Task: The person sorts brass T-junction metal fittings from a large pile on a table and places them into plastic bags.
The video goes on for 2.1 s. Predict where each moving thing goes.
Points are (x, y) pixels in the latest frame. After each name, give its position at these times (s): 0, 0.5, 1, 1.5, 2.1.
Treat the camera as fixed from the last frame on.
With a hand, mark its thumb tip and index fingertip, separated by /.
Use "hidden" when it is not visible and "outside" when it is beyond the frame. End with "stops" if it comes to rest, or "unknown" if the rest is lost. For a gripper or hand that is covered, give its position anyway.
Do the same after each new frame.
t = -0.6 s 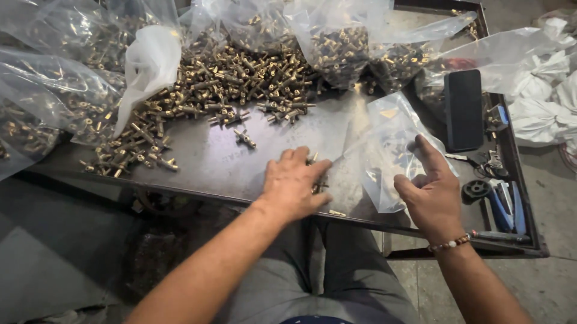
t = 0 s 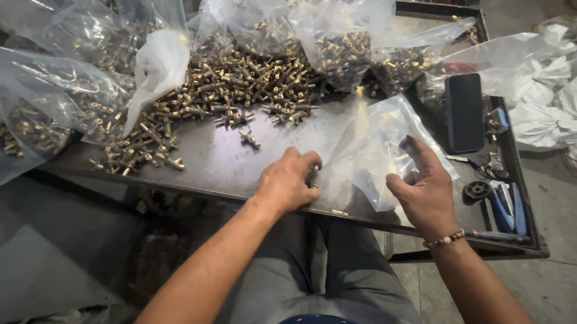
small clear plastic bag: (383, 153) (403, 161) (413, 143) (402, 158) (398, 159)
handful of brass T-fittings: (312, 176) (372, 129) (399, 142) (392, 167) (390, 169)
small cluster of brass T-fittings: (234, 119) (234, 119) (234, 119) (234, 117) (296, 172)
left hand: (315, 193)/(319, 165) (390, 152)/(389, 118) (373, 153)/(375, 142) (249, 126)/(230, 99) (264, 129)/(265, 112)
right hand: (389, 177)/(411, 137) (387, 175)/(409, 113) (418, 145)/(438, 93) (396, 182)/(409, 154) (395, 184)/(409, 152)

